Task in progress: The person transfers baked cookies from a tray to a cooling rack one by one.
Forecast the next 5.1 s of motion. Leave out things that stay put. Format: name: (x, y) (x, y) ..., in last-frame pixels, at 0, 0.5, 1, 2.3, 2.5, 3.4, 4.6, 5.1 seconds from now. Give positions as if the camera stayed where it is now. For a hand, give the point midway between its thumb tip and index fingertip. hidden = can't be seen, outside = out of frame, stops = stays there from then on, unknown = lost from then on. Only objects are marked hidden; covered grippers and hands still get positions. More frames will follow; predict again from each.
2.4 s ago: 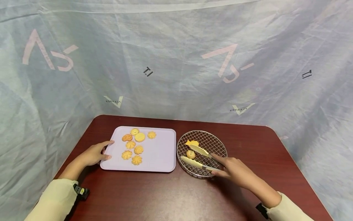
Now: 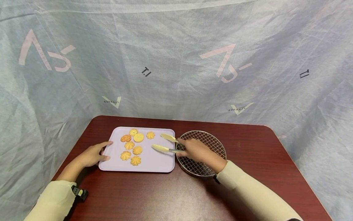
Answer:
metal tongs with cream tips: (172, 145) (166, 142) (163, 139) (165, 140) (166, 141) (176, 141) (191, 142) (199, 141)
flower-shaped butter cookie: (151, 136) (151, 136) (151, 136) (153, 136) (154, 136) (161, 134) (177, 134) (184, 133)
right hand: (177, 147) (172, 144) (168, 142) (170, 144) (171, 144) (181, 143) (197, 143) (204, 144)

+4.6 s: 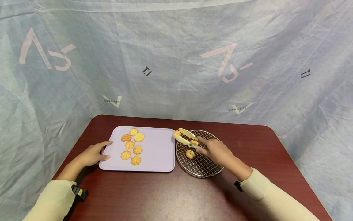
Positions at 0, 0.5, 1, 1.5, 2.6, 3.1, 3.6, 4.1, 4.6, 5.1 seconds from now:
metal tongs with cream tips: (192, 141) (200, 141) (207, 141) (212, 143) (215, 144) (214, 144) (212, 144) (204, 144) (197, 145) (190, 148)
flower-shaped butter cookie: (177, 133) (185, 133) (192, 132) (198, 133) (200, 136) stops
right hand: (197, 143) (205, 143) (212, 143) (218, 145) (221, 147) (220, 147) (218, 147) (211, 147) (203, 148) (197, 150)

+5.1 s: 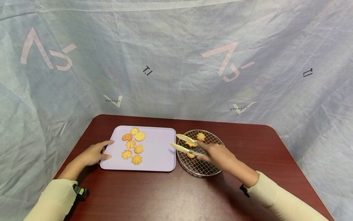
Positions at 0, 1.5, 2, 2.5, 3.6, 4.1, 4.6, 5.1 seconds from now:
metal tongs with cream tips: (191, 147) (172, 156) (169, 157) (167, 157) (156, 155) stops
right hand: (198, 150) (179, 157) (175, 159) (172, 158) (161, 156) stops

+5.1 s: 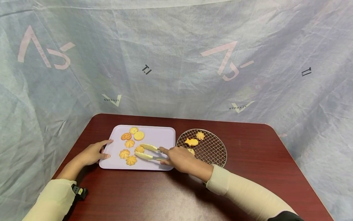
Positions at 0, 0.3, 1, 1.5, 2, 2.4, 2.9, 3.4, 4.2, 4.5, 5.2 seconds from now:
metal tongs with cream tips: (154, 154) (156, 155) (161, 154) (165, 154) (168, 154) (173, 153) (179, 152) (187, 150) (198, 149) (202, 150) (212, 150)
swirled butter cookie: (140, 149) (140, 149) (145, 149) (148, 149) (152, 148) (157, 147) (162, 145) (170, 142) (181, 141) (185, 141) (196, 140)
right hand: (160, 156) (161, 156) (166, 156) (170, 156) (174, 156) (179, 155) (185, 154) (192, 153) (204, 153) (207, 154) (218, 153)

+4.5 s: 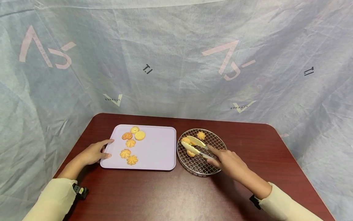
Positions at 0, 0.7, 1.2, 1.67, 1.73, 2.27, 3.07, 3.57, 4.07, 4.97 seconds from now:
metal tongs with cream tips: (202, 150) (213, 150) (222, 151) (226, 153) (226, 153) (227, 153) (224, 153) (221, 153) (213, 151) (196, 150)
swirled butter cookie: (186, 141) (197, 140) (206, 141) (211, 142) stops
right hand: (208, 154) (219, 153) (228, 155) (232, 157) (232, 157) (232, 158) (230, 157) (227, 157) (219, 154) (202, 152)

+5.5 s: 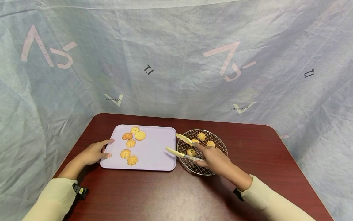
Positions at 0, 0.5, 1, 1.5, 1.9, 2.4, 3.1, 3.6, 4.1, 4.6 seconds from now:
metal tongs with cream tips: (188, 150) (180, 150) (173, 149) (167, 149) (162, 147) (157, 145) (153, 141) (153, 141) (154, 141) (156, 142)
right hand: (194, 153) (186, 152) (179, 151) (172, 150) (167, 149) (163, 146) (158, 144) (158, 143) (158, 143) (161, 145)

